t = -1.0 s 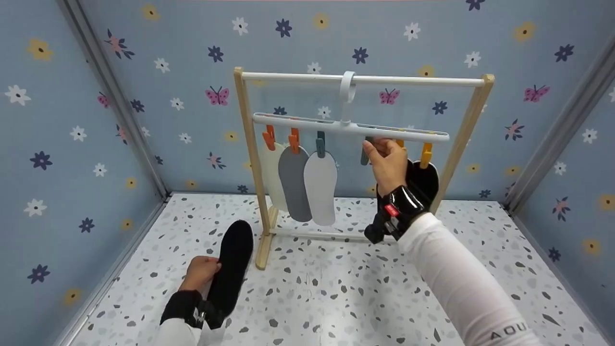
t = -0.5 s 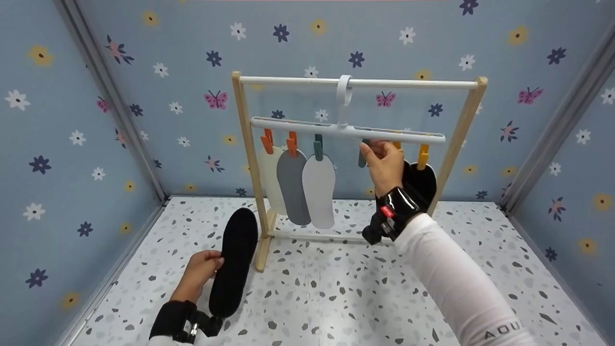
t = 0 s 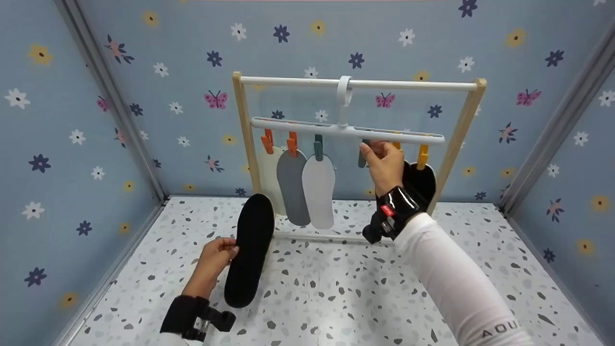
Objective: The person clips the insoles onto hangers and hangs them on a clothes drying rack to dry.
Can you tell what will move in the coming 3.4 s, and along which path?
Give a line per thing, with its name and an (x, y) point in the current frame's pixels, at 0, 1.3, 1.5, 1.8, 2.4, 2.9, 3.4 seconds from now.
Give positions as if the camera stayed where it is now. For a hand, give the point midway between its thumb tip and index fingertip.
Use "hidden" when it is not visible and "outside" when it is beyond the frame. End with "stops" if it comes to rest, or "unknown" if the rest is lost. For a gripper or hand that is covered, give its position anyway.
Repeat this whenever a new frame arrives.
black insole: (251, 250) (329, 229) (334, 227) (339, 224) (344, 219) (347, 215) (349, 213)
left hand: (231, 242) (308, 221) (313, 220) (318, 216) (324, 212) (325, 208) (328, 206)

